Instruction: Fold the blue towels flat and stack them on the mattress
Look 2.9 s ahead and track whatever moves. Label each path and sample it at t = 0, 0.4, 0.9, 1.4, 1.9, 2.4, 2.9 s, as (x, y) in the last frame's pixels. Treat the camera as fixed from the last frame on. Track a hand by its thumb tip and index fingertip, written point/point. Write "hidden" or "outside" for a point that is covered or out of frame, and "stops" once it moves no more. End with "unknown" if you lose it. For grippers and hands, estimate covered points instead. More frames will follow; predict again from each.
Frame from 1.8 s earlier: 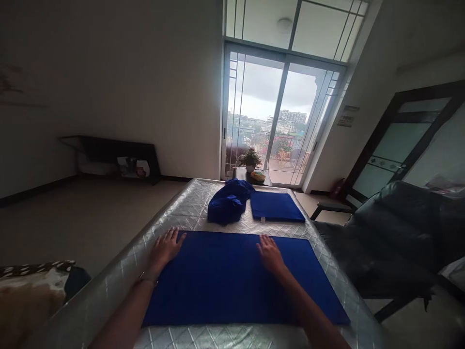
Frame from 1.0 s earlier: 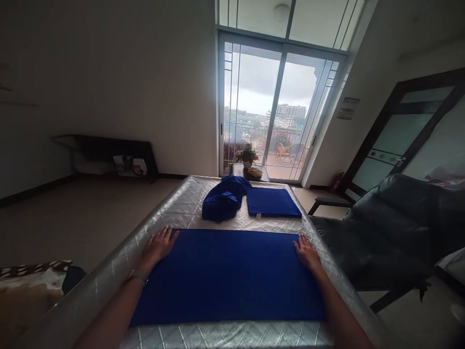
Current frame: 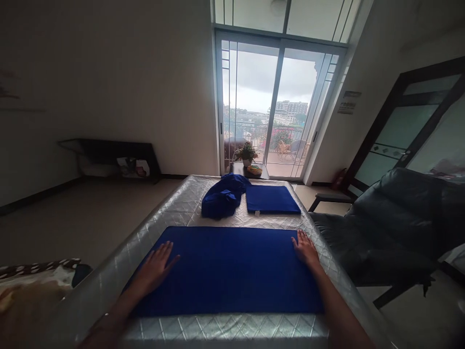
left hand: (178, 259)/(172, 244) (163, 262)/(157, 248) (162, 263)/(157, 248) (161, 262)/(157, 248) (236, 291)/(240, 265) (144, 298)/(156, 274) (197, 256)/(193, 241)
right hand: (293, 239)/(299, 231) (285, 241)/(288, 230) (247, 261)/(253, 246) (296, 258)/(301, 246) (234, 288)/(238, 267) (302, 283)/(311, 269) (267, 257)/(270, 243)

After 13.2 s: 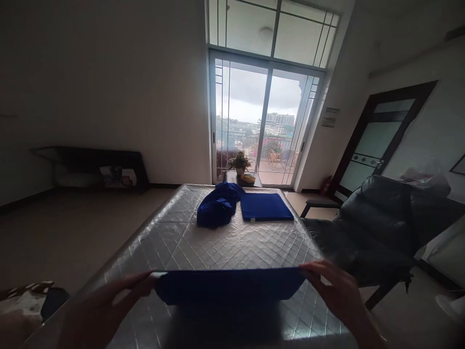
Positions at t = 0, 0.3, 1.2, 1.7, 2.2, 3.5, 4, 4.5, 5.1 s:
blue towel: (229, 289) (231, 280) (229, 267) stops
left hand: (151, 271)/(152, 266) (181, 226)/(181, 226) unknown
right hand: (303, 274)/(297, 266) (287, 227)/(283, 223) (282, 301)/(268, 298) (271, 295)/(271, 306) (254, 288)/(260, 271) (254, 267)/(260, 255) (256, 265)/(259, 252) (255, 264)/(259, 251) (251, 242)/(256, 233)

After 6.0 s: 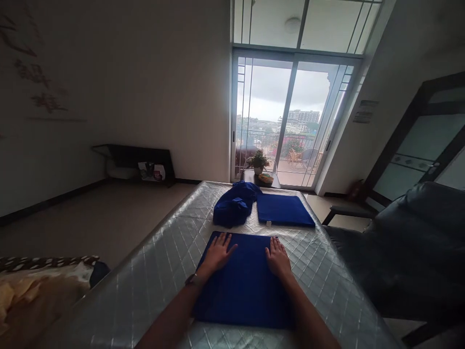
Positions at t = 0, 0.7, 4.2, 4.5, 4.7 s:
left hand: (236, 247)/(231, 235) (229, 242)/(221, 232) (230, 238)/(228, 229) stops

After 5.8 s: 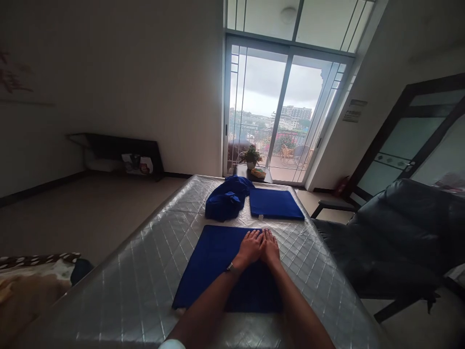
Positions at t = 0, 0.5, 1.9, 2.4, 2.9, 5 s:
left hand: (264, 242)/(264, 234) (222, 233)/(219, 225) (253, 238)/(251, 230) (215, 235)/(214, 226) unknown

